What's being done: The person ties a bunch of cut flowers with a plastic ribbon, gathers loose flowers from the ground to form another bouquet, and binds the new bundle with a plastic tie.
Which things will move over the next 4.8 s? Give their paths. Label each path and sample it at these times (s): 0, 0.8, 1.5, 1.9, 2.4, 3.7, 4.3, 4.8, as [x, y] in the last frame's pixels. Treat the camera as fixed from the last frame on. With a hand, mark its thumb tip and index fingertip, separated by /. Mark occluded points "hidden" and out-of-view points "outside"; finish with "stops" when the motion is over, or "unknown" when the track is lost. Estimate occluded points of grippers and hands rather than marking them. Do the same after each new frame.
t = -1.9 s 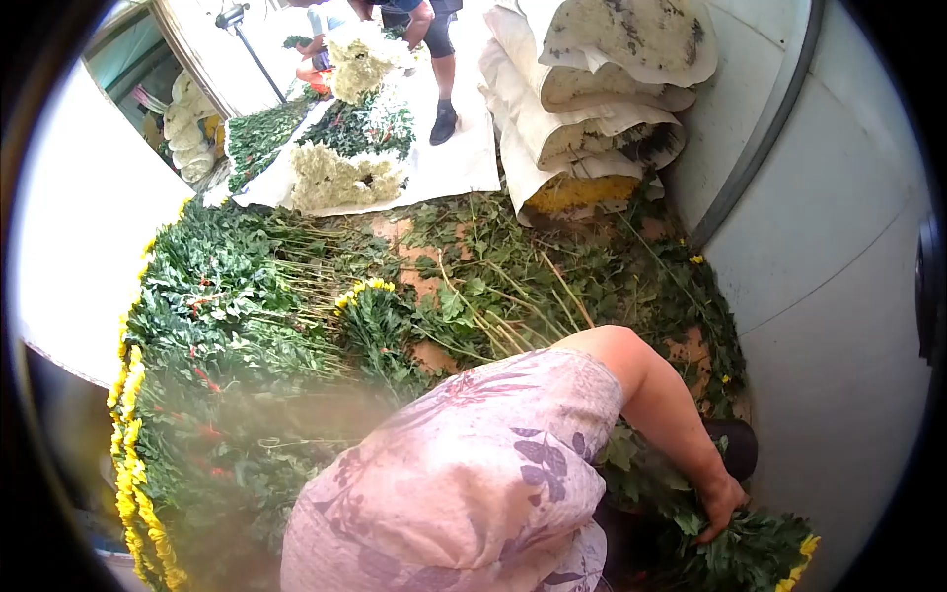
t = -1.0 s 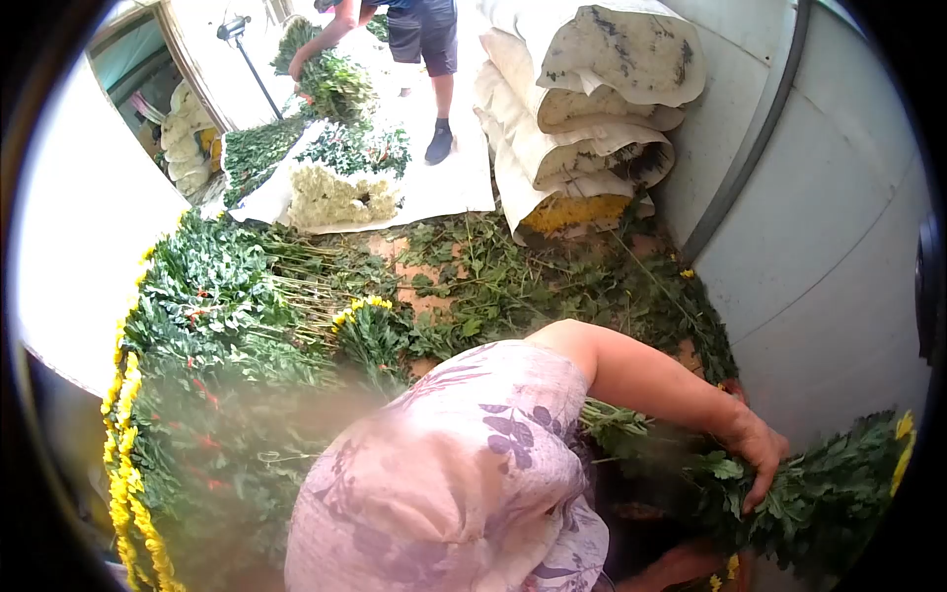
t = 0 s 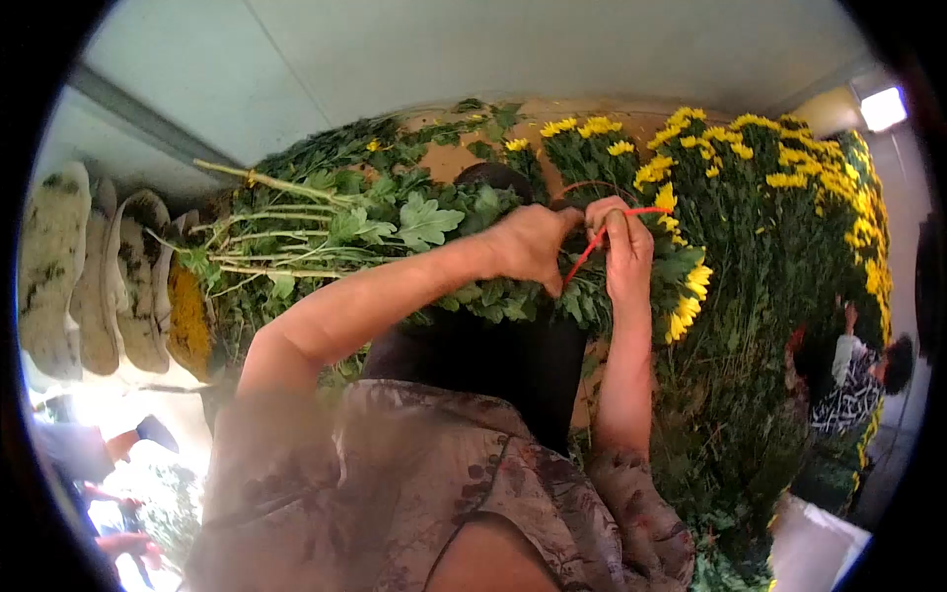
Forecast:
bunch of yellow chrysanthemums: [496, 252] [532, 263] [517, 257] [519, 257] [502, 259] [527, 268] [569, 254] [545, 264]
red plastic ribbon: [599, 234] [589, 194] [569, 232] [555, 226] [545, 236] [559, 253] [547, 242] [568, 256]
left hand: [556, 284]/[565, 232] [556, 255]/[549, 254] [564, 221]/[567, 218] [561, 224]/[557, 230] [541, 229]/[565, 219] [520, 221]/[524, 212] [561, 163]/[539, 189] [542, 258]/[545, 241]
right hand: [609, 210]/[594, 224] [561, 209]/[577, 212] [588, 238]/[578, 234] [564, 248]/[566, 230] [567, 240]/[565, 219] [580, 291]/[584, 282] [542, 286]/[548, 284] [595, 269]/[579, 278]

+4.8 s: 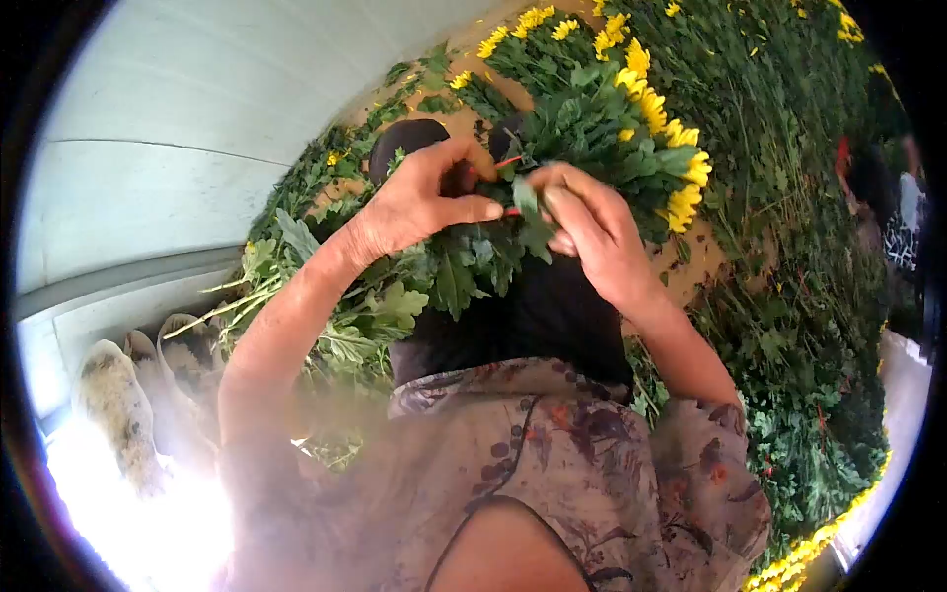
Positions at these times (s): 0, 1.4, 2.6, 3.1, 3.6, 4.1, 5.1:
bunch of yellow chrysanthemums: [488, 215] [482, 225] [482, 229] [486, 228] [489, 235] [487, 234] [476, 232]
left hand: [487, 207]/[484, 185] [483, 184]/[493, 183] [481, 195]/[491, 182] [483, 210]/[495, 193] [479, 226]/[488, 207] [473, 216]/[479, 189] [487, 200]/[492, 191]
right hand: [543, 196]/[532, 212] [538, 209]/[535, 191] [507, 203]/[513, 193] [511, 215]/[518, 205] [523, 229]/[535, 225] [514, 223]/[523, 209] [513, 211]/[515, 194]

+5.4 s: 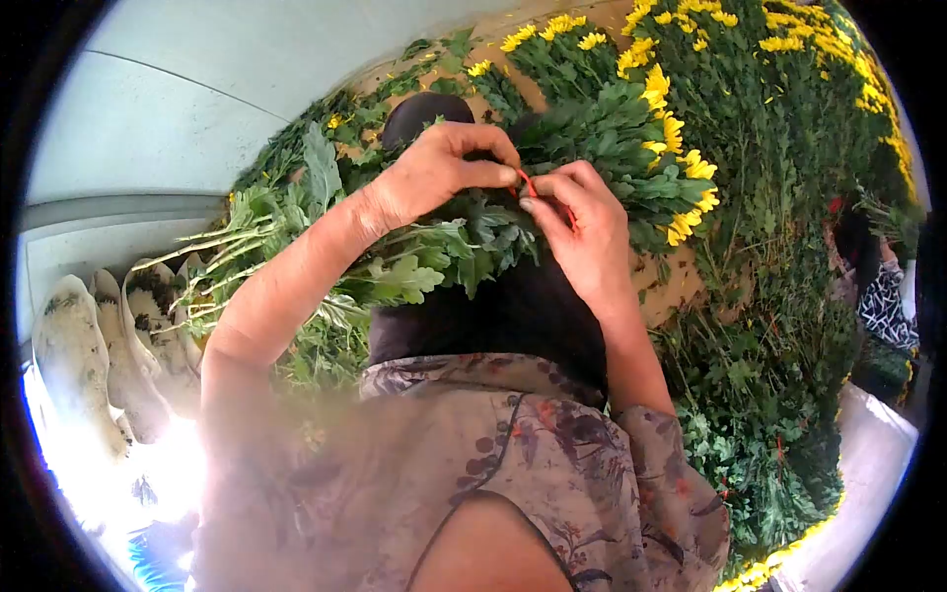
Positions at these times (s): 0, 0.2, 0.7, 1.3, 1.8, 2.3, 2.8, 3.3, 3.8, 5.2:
bunch of yellow chrysanthemums: [488, 215] [481, 210] [488, 213] [481, 213] [481, 212] [486, 219] [490, 211] [495, 212] [491, 216] [508, 204]
red plastic ribbon: [527, 182] [526, 186] [508, 189] [513, 189] [537, 199] [523, 187] [529, 188] [526, 192] [523, 208] hidden
left hand: [510, 181]/[515, 178] [504, 160]/[513, 164] [477, 170]/[516, 156] [518, 107]/[507, 165] [526, 220]/[532, 198] [520, 205]/[525, 196] [505, 202]/[511, 181] [505, 204]/[522, 192] [491, 206]/[504, 189] [315, 276]/[268, 255]
right hand: [532, 208]/[538, 183] [543, 211]/[543, 183] [575, 232]/[588, 223] [530, 223]/[531, 225] [557, 189]/[546, 198] [539, 211]/[543, 198] [533, 198]/[539, 202] [535, 212]/[539, 204] [552, 227]/[563, 228] [726, 201]/[693, 170]

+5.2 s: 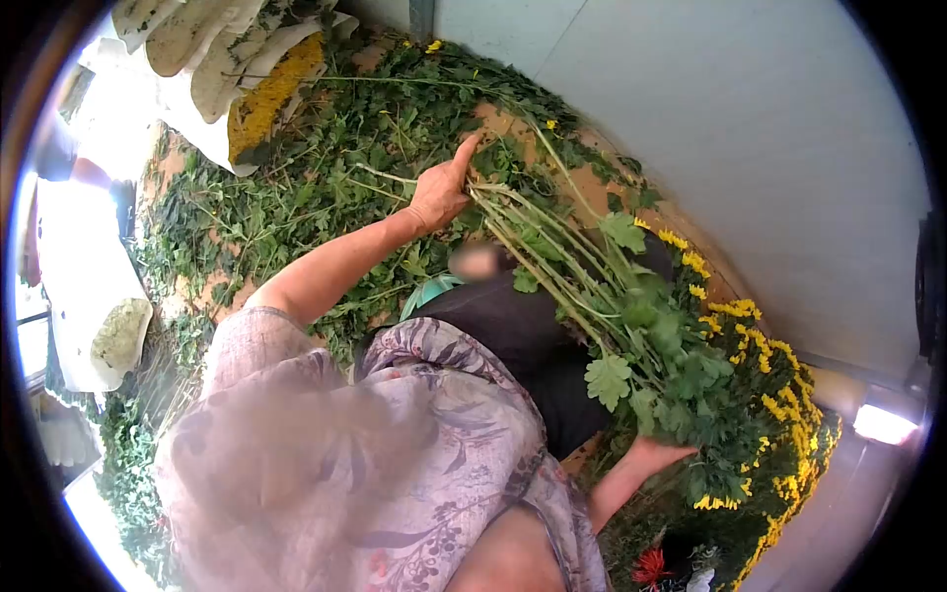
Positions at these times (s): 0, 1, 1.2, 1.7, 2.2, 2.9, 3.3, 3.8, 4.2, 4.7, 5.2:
bunch of yellow chrysanthemums: [651, 348] [681, 364] [704, 375] [744, 373] [737, 337] outside outside hidden hidden hidden hidden
long thin flower stem: [407, 81] [417, 77] [449, 78] hidden hidden hidden hidden hidden hidden hidden hidden
bunch of yellow chrysanthemums: hidden hidden hidden hidden hidden hidden hidden hidden [664, 320] [620, 290] [630, 290]
left hand: [472, 197]/[476, 140] [375, 55]/[367, 63] [389, 77]/[358, 42] [753, 374]/[816, 317] [732, 238]/[748, 206] [655, 288]/[667, 296] [646, 276]/[653, 275] [733, 355]/[730, 346] [673, 283]/[665, 281] [634, 300]/[616, 301] [645, 294]/[619, 298]
right hand: [704, 447]/[695, 419] [721, 473]/[707, 455] [720, 494]/[712, 470] [746, 324]/[750, 323] [721, 320]/[741, 319] outside outside [505, 523]/[496, 516] [644, 401]/[646, 402] [606, 333]/[616, 332] [650, 347]/[672, 345]

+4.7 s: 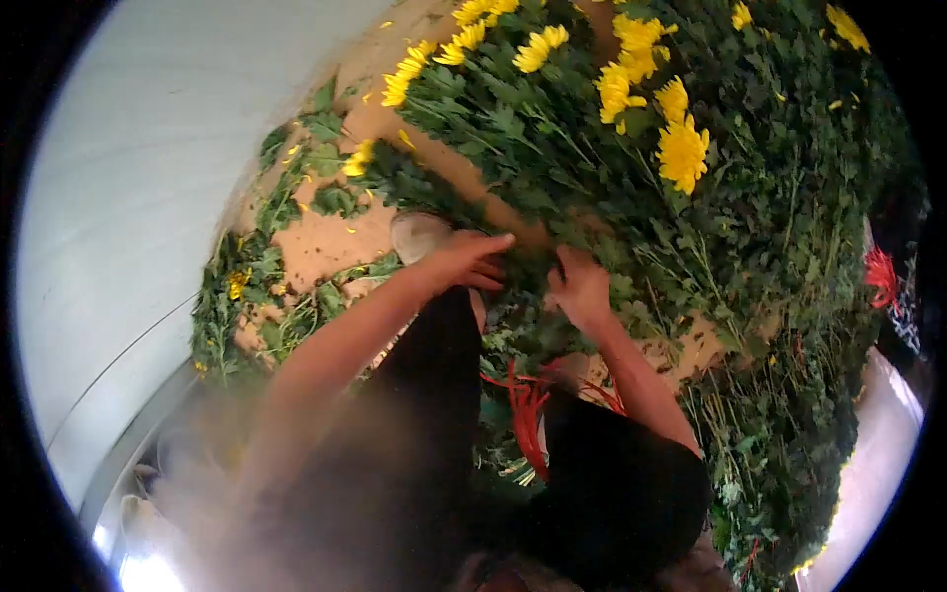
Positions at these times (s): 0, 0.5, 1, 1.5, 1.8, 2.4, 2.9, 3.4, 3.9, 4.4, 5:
bunch of yellow chrysanthemums: [481, 244] [483, 232] [462, 202] [412, 205] [427, 222] [413, 208] [447, 216] [445, 209] [428, 221] [427, 222] [396, 246]
single yellow chrysanthemum stem: hidden hidden hidden hidden hidden hidden [564, 183] [564, 183] [564, 183] [615, 153] [480, 199]
left hand: [505, 236]/[502, 246] [498, 215]/[501, 232] [436, 192]/[443, 190] [407, 190]/[430, 180] [429, 204]/[451, 199] [425, 195]/[428, 187] [433, 214]/[446, 206] [439, 220]/[446, 203] [419, 224]/[438, 218] [415, 225]/[435, 218] [376, 248]/[394, 237]
right hand: [547, 286]/[560, 254] [615, 228]/[638, 185] [620, 243]/[645, 205] [577, 230]/[582, 184] [513, 301]/[495, 252] [526, 247]/[534, 231] [489, 235]/[506, 207] [510, 257]/[504, 229] [579, 222]/[600, 190] [631, 170]/[644, 168] [525, 231]/[526, 183]

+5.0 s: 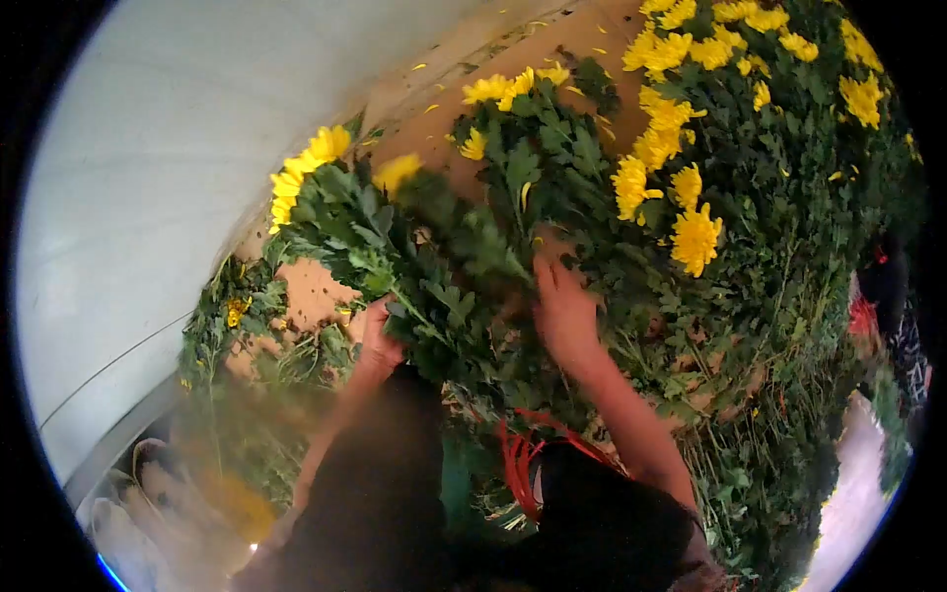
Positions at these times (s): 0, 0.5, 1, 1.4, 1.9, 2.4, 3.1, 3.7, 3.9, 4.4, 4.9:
bunch of yellow chrysanthemums: [414, 303] [393, 308] [400, 299] [398, 297] [396, 306] [408, 314] [423, 305] [431, 293] [424, 302] [406, 308] [407, 300]
few loose yellow chrysanthemum stems: [570, 200] [570, 200] [543, 240] [562, 230] [556, 246] [540, 296] [526, 285] stops
handful of yellow chrysanthemums: hidden [710, 307] [710, 307] [710, 307] [710, 307] [710, 307] [762, 300] [864, 381] [742, 304] [603, 271] [580, 281]
left hand: [395, 303]/[413, 294] [366, 309]/[387, 296] [379, 305]/[397, 295] [376, 307]/[394, 300] [370, 309]/[391, 301] [373, 307]/[396, 294] [378, 294]/[401, 284] [386, 301]/[406, 296] [396, 303]/[413, 300] [393, 310]/[406, 292] [392, 316]/[407, 298]
right hand: [541, 300]/[548, 255] [510, 301]/[518, 260] [533, 284]/[542, 248] [591, 277]/[595, 246] [594, 277]/[594, 279] [564, 362]/[589, 315] [748, 274]/[760, 237] [831, 361]/[846, 320] [754, 267]/[788, 217] [633, 218]/[666, 199] [605, 262]/[638, 228]

